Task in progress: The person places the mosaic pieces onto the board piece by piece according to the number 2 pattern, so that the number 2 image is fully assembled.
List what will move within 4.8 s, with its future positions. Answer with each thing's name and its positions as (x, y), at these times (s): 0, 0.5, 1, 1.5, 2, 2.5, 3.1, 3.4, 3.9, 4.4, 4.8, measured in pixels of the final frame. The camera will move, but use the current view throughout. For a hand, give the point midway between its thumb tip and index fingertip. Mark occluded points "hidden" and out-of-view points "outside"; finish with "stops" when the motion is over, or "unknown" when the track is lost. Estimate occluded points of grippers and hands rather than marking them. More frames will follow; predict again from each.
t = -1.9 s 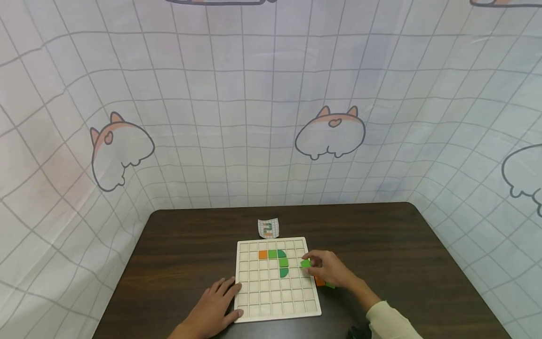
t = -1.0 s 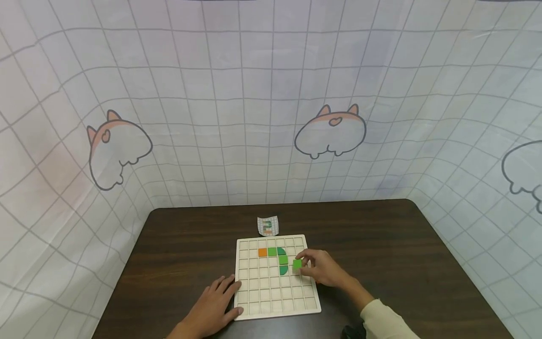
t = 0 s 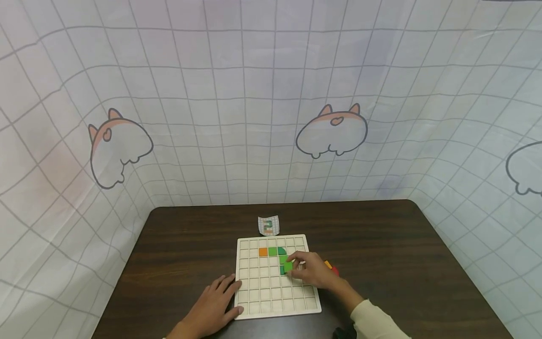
light green square tile: (288, 266) (284, 269) (280, 270) (278, 272) (276, 272) stops
right hand: (286, 264) (281, 267) (278, 268) (276, 269) (274, 269) stops

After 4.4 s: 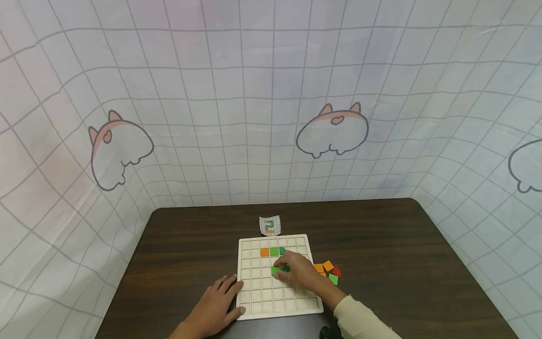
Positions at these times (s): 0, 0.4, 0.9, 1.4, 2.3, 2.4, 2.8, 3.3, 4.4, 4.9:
right hand: (273, 267) (273, 267) (272, 267) (273, 267) (273, 267) (274, 266) (286, 262) (314, 256) (328, 262) (330, 265)

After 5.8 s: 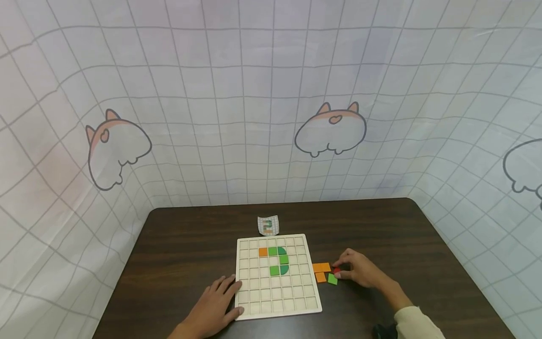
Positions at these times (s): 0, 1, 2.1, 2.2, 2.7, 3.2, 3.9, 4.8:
red quarter-circle tile: (336, 270) (337, 270) (324, 256) (322, 256) (312, 255) (305, 261) (294, 269) (288, 271)
right hand: (331, 267) (332, 267) (317, 256) (315, 256) (303, 254) (296, 263) (289, 266) (281, 272)

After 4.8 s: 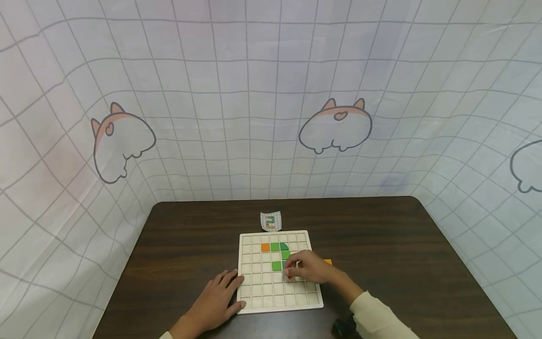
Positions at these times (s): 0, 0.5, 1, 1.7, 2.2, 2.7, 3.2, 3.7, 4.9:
red quarter-circle tile: (290, 267) (280, 267) (271, 267) stops
right hand: (282, 268) (275, 266) (268, 264) (263, 267) (263, 264) (265, 264) (266, 263) (266, 262) (316, 245)

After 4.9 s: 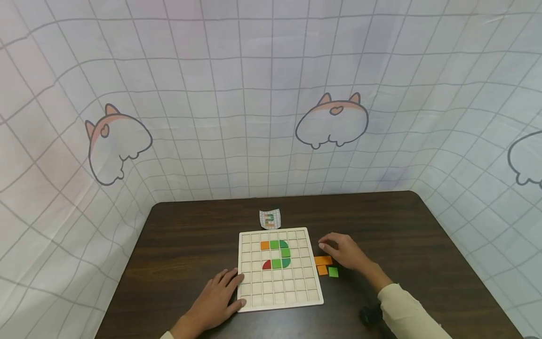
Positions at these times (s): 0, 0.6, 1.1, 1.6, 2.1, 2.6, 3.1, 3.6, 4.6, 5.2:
light green square tile: (333, 272) (333, 272) (333, 272) (333, 272) (333, 269) (336, 270) (336, 266) (317, 264) (279, 270) (269, 275)
right hand: (316, 242) (326, 253) (324, 255) (326, 267) (326, 267) (327, 267) (324, 264) (308, 264) (277, 268) (267, 272)

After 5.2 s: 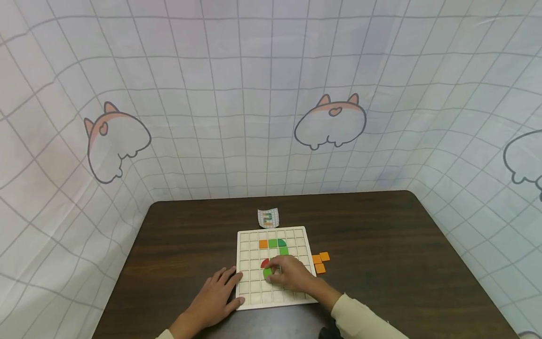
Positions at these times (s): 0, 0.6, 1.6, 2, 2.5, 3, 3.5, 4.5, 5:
right hand: (265, 270) (262, 271) (263, 270) (263, 270) (267, 268) (292, 253) (316, 245) (321, 254) (322, 253)

